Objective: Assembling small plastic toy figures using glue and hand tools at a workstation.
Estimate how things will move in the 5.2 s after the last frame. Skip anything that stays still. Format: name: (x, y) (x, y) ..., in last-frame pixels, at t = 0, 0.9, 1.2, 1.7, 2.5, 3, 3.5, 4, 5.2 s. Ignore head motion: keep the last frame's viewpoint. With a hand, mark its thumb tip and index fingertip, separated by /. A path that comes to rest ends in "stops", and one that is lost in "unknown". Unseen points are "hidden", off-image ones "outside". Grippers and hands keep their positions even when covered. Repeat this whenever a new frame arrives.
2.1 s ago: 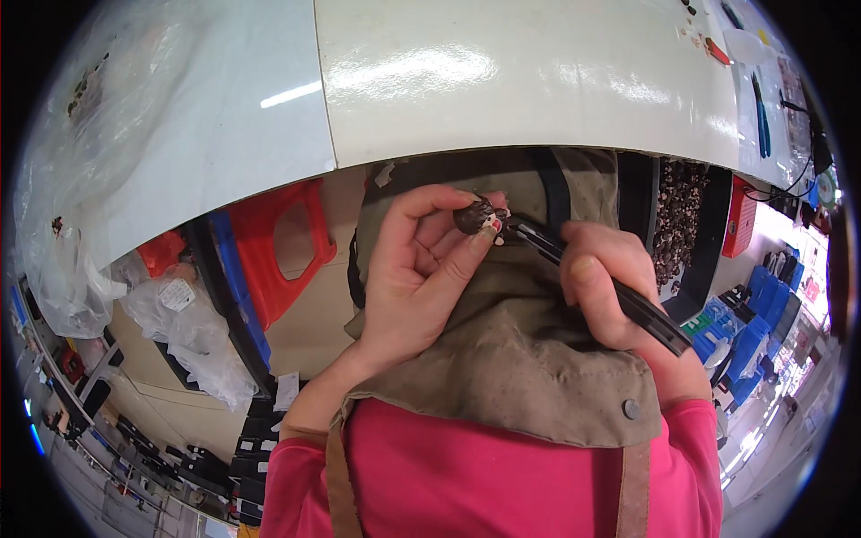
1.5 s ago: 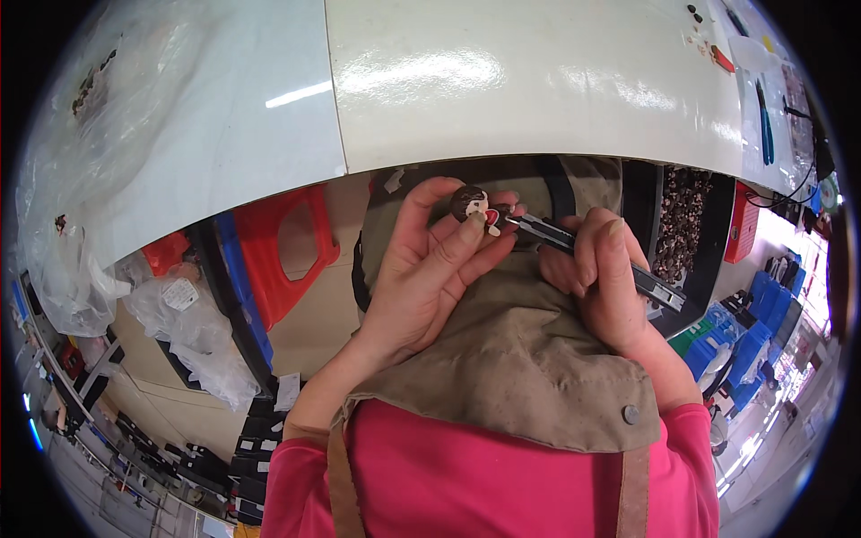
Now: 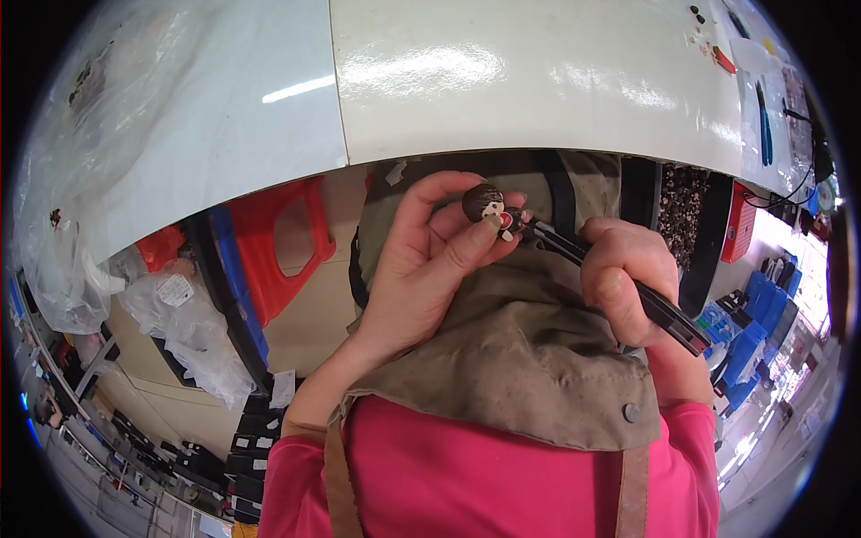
small brown-haired toy figure: (495, 211) (491, 214) (490, 216) (487, 226) (488, 232) (490, 235) (489, 235) (494, 243) (473, 230)
black utility knife: (618, 281) (607, 248) (611, 250) (620, 282) (600, 288) (600, 287) (596, 286) (604, 260) (565, 274)
left hand: (485, 223)/(477, 176) (472, 219)/(485, 178) (474, 220)/(482, 173) (454, 203)/(498, 184) (451, 184)/(526, 215) (454, 181)/(528, 223) (457, 177)/(529, 229) (471, 188)/(525, 240) (442, 183)/(496, 222)
right hand: (607, 278)/(599, 287) (614, 206)/(592, 264) (611, 210)/(599, 269) (620, 287)/(601, 297) (573, 329)/(574, 303) (572, 334)/(576, 300) (555, 337)/(571, 299) (575, 257)/(582, 282) (548, 246)/(547, 283)

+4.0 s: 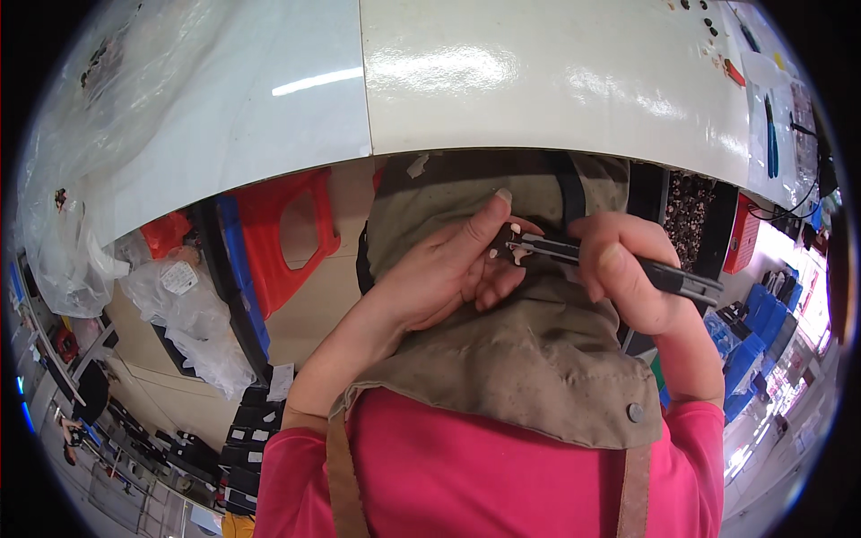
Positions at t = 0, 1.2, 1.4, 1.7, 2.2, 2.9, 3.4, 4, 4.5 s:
small brown-haired toy figure: (510, 243) (490, 230) (483, 229) (482, 226) (480, 225) (477, 230) (482, 237) (475, 227) (472, 230)
black utility knife: (619, 265) (582, 277) (583, 256) (574, 252) (566, 236) (561, 241) (573, 256) (567, 253) (583, 260)
left hand: (491, 189)/(539, 242) (461, 182)/(512, 223) (453, 182)/(506, 217) (449, 176)/(503, 212) (449, 177)/(498, 211) (453, 184)/(495, 212) (466, 192)/(500, 223) (444, 181)/(495, 212) (441, 212)/(491, 193)
right hand: (594, 261)/(596, 285) (569, 249)/(563, 284) (566, 215)/(557, 267) (566, 209)/(555, 263) (569, 179)/(564, 239) (569, 187)/(551, 248) (576, 206)/(560, 261) (568, 199)/(551, 259) (569, 214)/(568, 277)

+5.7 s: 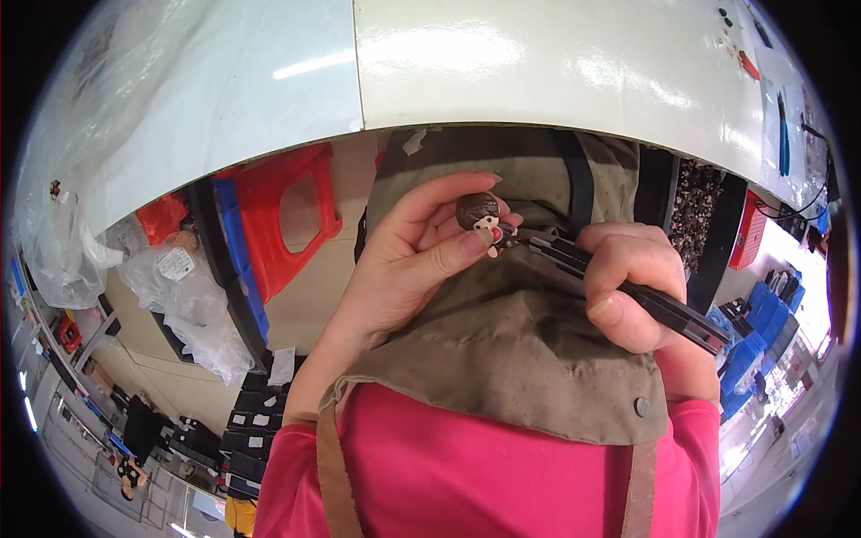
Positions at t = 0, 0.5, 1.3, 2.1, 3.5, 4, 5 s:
small brown-haired toy figure: (486, 222) (486, 222) (488, 226) (483, 218) (472, 211) (475, 210) (481, 212)
black utility knife: (620, 288) (614, 289) (611, 299) (596, 236) (584, 225) (614, 267) (615, 287)
left hand: (483, 237)/(484, 173) (481, 237)/(484, 175) (484, 242)/(488, 182) (476, 231)/(479, 176) (463, 223)/(464, 170) (466, 222)/(469, 168) (478, 226)/(478, 170)
right hand: (590, 324)/(605, 302) (579, 322)/(598, 302) (571, 321)/(591, 303) (607, 179)/(605, 256) (606, 163)/(603, 240) (616, 243)/(600, 280) (570, 295)/(589, 285)

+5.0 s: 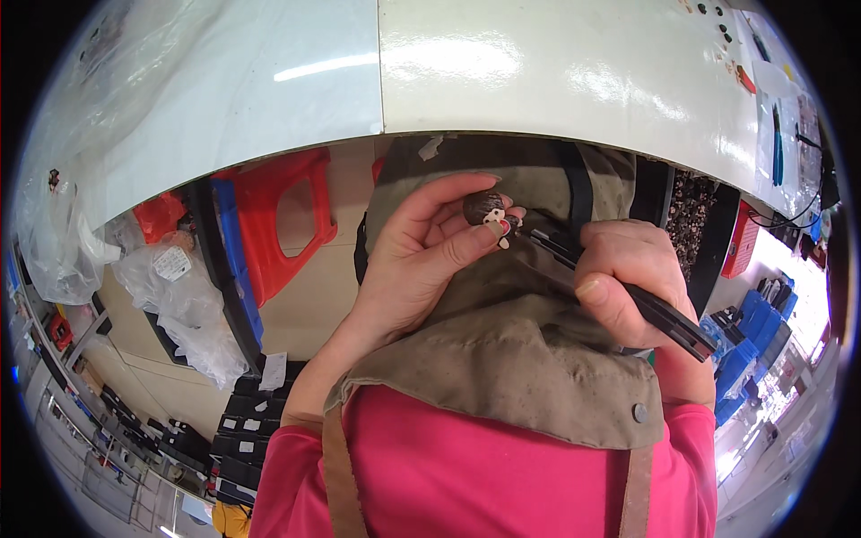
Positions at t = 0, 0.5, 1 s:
right hand: (581, 296)/(596, 288) (574, 297)/(594, 287) (566, 285)/(589, 281)

